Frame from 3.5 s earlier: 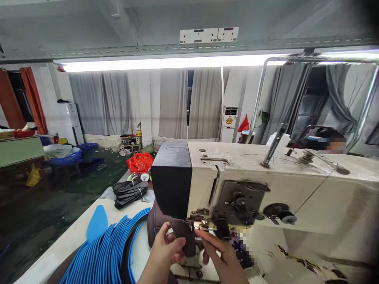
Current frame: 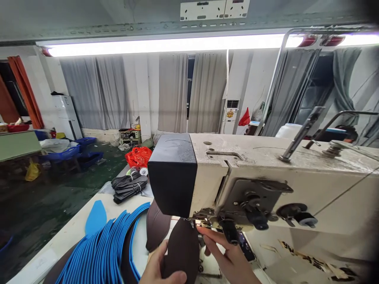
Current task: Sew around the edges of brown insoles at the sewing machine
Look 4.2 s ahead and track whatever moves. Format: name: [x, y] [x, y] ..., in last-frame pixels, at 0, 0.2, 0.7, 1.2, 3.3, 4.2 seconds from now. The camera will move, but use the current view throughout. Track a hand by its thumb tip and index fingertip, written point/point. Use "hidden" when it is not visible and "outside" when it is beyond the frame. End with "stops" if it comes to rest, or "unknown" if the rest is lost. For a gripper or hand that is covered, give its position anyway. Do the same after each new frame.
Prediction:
brown insole: [182, 251] [180, 245] [186, 246] [187, 240] [185, 250] [181, 230]
left hand: [184, 274]/[179, 242] [187, 255]/[182, 231] [190, 246]/[184, 231] [191, 244]/[186, 225] unknown

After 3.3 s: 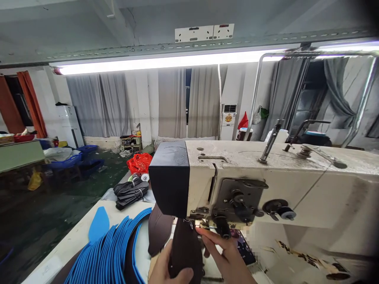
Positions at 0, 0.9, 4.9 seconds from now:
brown insole: [185, 251] [181, 231] hidden

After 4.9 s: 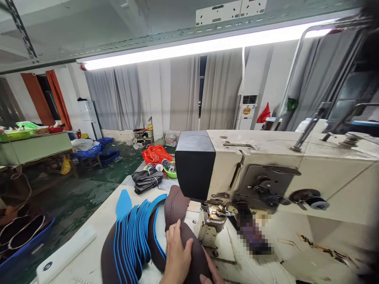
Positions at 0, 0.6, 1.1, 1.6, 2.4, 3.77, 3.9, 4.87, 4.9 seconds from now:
brown insole: [193, 254] [194, 250] [204, 241] [203, 232] [202, 228] [206, 219] [206, 215] [181, 226] [180, 228]
left hand: [186, 241]/[178, 221] [188, 228]/[180, 214] [208, 220]/[202, 213] [207, 217]/[202, 211] [205, 235]/[199, 219] [206, 224]/[201, 208] [206, 219]/[200, 207] unknown

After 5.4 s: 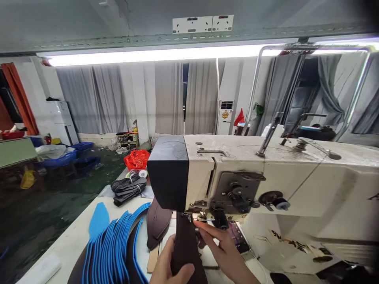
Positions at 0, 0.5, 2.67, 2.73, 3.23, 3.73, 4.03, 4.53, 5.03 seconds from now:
brown insole: [187, 248] [184, 245] [161, 218] [158, 217] stops
brown insole: hidden hidden hidden hidden [178, 268] [183, 256] [183, 251] [183, 248] [183, 246]
left hand: [193, 264]/[188, 237] [190, 263]/[186, 227] [156, 225]/[155, 212] [156, 225]/[153, 212] [178, 241]/[170, 230] [190, 239]/[185, 219] [189, 236]/[184, 218] [188, 232]/[183, 217] [189, 232]/[183, 218]

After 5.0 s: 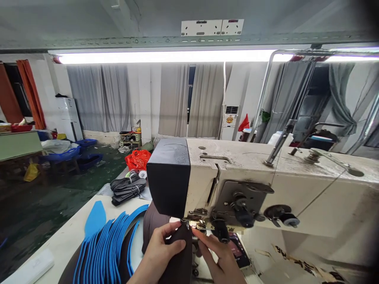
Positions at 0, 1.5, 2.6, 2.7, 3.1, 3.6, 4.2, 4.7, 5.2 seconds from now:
brown insole: [179, 256] [184, 252] [158, 232] [153, 239] [157, 243] [184, 265] [180, 257] [178, 242] [175, 227]
left hand: [186, 240]/[180, 224] [188, 239]/[183, 227] [185, 232]/[175, 235] [186, 238]/[179, 245] [181, 232]/[180, 225] [191, 251]/[184, 238] [187, 258]/[183, 232] [185, 241]/[178, 221] [185, 221]/[180, 210]

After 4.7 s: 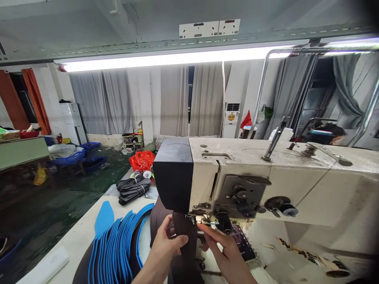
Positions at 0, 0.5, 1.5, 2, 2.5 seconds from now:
brown insole: [184, 237] [181, 222] [163, 220] [161, 218] [161, 218]
brown insole: [182, 273] [182, 273] [182, 271] [181, 271] [186, 254]
left hand: [191, 235]/[183, 217] [191, 217]/[185, 206] [166, 215]/[165, 207] [182, 243]/[181, 243] [192, 229]/[191, 227]

